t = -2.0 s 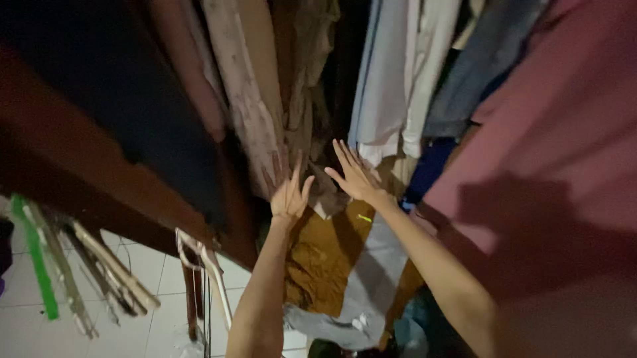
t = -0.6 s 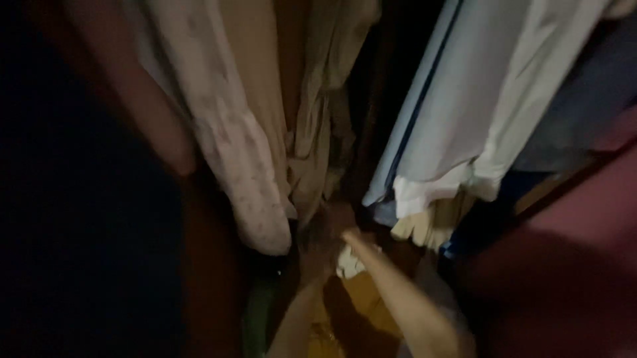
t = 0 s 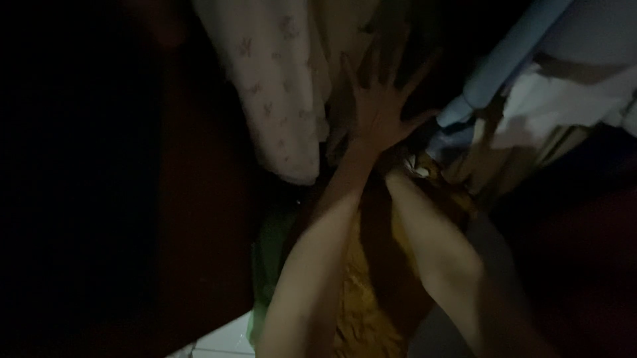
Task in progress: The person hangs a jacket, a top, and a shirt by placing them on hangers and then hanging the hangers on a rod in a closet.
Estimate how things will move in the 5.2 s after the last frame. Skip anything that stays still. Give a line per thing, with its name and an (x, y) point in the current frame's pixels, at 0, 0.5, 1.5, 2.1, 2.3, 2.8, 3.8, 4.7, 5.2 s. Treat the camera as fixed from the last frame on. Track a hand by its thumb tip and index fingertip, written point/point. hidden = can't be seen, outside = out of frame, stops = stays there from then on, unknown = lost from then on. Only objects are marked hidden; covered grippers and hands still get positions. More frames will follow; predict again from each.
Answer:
tan strappy dress: (373, 45) (349, 69) (370, 85) (345, 60) (341, 56) outside stops
left hand: (439, 113)/(429, 56) (426, 170)/(413, 114) (382, 189)/(366, 146) (371, 168)/(357, 147) (373, 137)/(357, 122) (404, 152)/(385, 127) unknown
right hand: (348, 153)/(354, 124) (343, 167)/(351, 135) (336, 170)/(345, 135) (431, 243)/(457, 178) (442, 233)/(466, 168) (498, 204)/(549, 133) unknown

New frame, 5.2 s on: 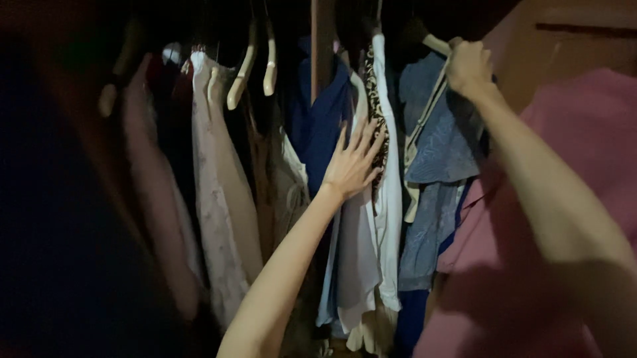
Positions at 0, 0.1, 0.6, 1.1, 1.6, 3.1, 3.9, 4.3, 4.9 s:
tan strappy dress: (289, 194) (289, 194) (284, 238) (280, 252) (274, 246) (266, 243) (260, 214) stops
cream hanger: (270, 62) (270, 62) (270, 62) (270, 62) (272, 61) (256, 52) (248, 43) (247, 36) (245, 44)
cream hanger: (242, 74) (242, 74) (242, 74) (242, 74) (242, 74) (242, 51) (243, 47) (242, 39) (238, 46)
left hand: (381, 170)/(383, 129) (371, 176)/(375, 140) (273, 196)/(269, 192) (253, 126)/(255, 125) (262, 96)/(255, 75) (249, 79)/(243, 54) (235, 68)/(237, 61) (246, 64)/(248, 59) (249, 67)/(249, 60)
right hand: (458, 58)/(452, 43) (456, 62)/(460, 33) (311, 183)/(299, 167) (258, 167)/(263, 149) (282, 105)/(276, 68) (260, 151)/(263, 143) (287, 155)/(273, 130) (289, 96)/(299, 78) (263, 91)/(263, 72)

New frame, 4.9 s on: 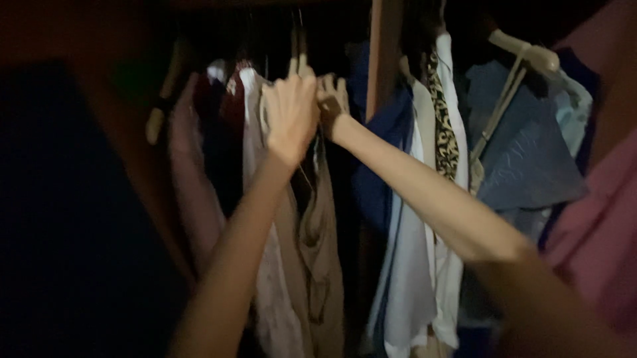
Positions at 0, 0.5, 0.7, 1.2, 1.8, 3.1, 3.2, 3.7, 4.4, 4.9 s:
navy blue garment: (383, 154) (385, 174) (385, 177) (394, 207) (431, 275) outside stops
cream hanger: (304, 65) (305, 71) (298, 83) (298, 83) hidden hidden hidden hidden hidden hidden
cream hanger: (294, 67) (293, 74) (283, 97) (283, 97) hidden hidden hidden hidden hidden hidden
left hand: (305, 90)/(305, 82) (308, 108)/(303, 74) (341, 154)/(339, 123) (370, 278)/(358, 268) outside outside outside outside outside outside
right hand: (315, 111)/(315, 91) (401, 118)/(397, 105) (402, 129)/(399, 119) (413, 178)/(406, 167) (450, 330)/(442, 315) outside outside outside outside outside

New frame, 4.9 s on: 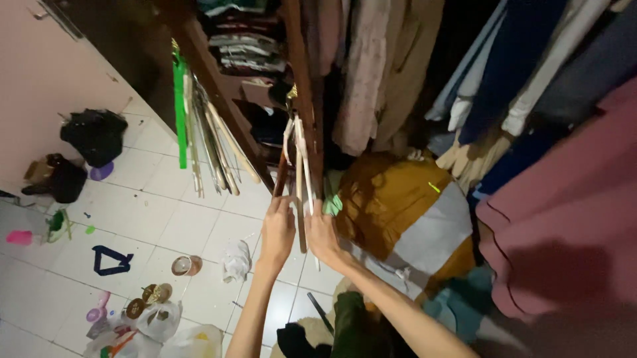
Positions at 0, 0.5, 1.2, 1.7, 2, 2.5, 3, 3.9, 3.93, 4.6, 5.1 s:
mustard jacket with grey lining: (406, 219) (406, 219) (406, 219) (406, 219) (406, 219) (428, 228) (425, 221) (425, 228) (425, 229) (421, 226) (421, 232)
white plastic hanger: (308, 189) (319, 193) (375, 275) (484, 294) (484, 284) (463, 256) (442, 229) (426, 238) stops
left hand: (287, 212)/(292, 199) (289, 219)/(292, 201) (296, 219)/(301, 203) (390, 262)/(396, 249) (373, 257)/(383, 236) (399, 183)/(398, 177) (373, 186)/(378, 182) (407, 239)/(402, 236) stops
right hand: (307, 214)/(312, 207) (308, 220)/(316, 211) (394, 341)/(397, 333) outside/(490, 357) outside/(498, 354) (476, 319)/(480, 311) (432, 257)/(432, 258) (421, 286)/(419, 274) (422, 285)/(418, 275) (414, 307)/(421, 294) (433, 321)/(444, 310)

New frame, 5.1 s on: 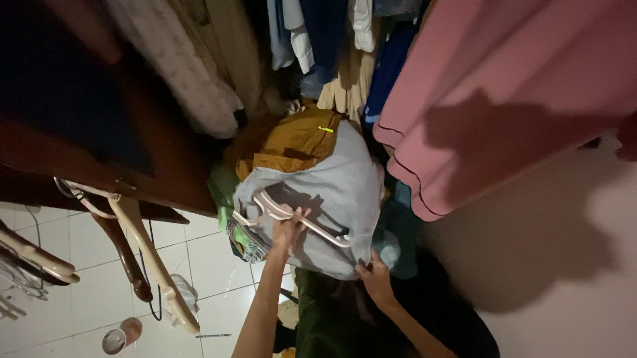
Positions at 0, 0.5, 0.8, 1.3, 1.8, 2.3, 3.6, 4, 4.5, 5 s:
white plastic hanger: (294, 219) (285, 229) (274, 235) (260, 248) (263, 248) hidden hidden hidden hidden hidden
left hand: (299, 212)/(290, 208) (299, 228)/(295, 230) (290, 242)/(292, 240) (300, 244)/(290, 230) (296, 237)/(296, 233) (279, 230)/(279, 227) (293, 220)/(290, 215) (297, 220)/(299, 213) (296, 216)/(296, 212) (290, 231)/(293, 219)
right hand: (358, 265)/(362, 249) (347, 242)/(345, 226) (289, 243)/(295, 221) (333, 241)/(345, 214) (363, 176)/(365, 169) (306, 202)/(306, 191) (310, 239)/(306, 234) (311, 220)/(309, 217) (311, 222)/(305, 216) (301, 225)/(305, 224)

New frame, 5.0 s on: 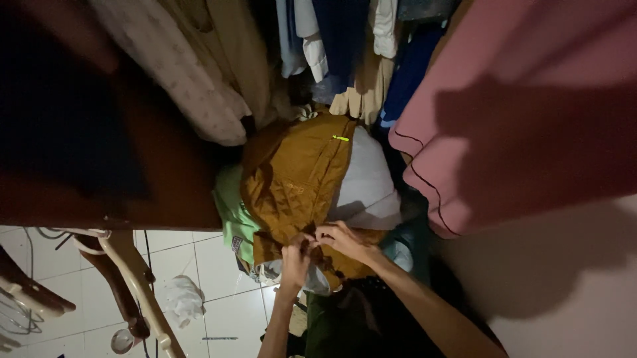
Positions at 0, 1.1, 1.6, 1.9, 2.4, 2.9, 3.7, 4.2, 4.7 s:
left hand: (307, 249)/(311, 236) (314, 239)/(311, 235) (337, 223)/(324, 194) (329, 213)/(325, 202) (320, 192)/(317, 192) (320, 197)/(325, 190) (324, 203)/(331, 203) (332, 209)/(336, 212) (335, 204)/(331, 199)
right hand: (318, 241)/(323, 240) (328, 229)/(323, 226) (365, 242)/(375, 225) (393, 205)/(391, 195) (352, 208)/(347, 200) (343, 206)/(340, 201) (344, 206)/(338, 199) (345, 207)/(342, 200) (341, 204)/(335, 201)

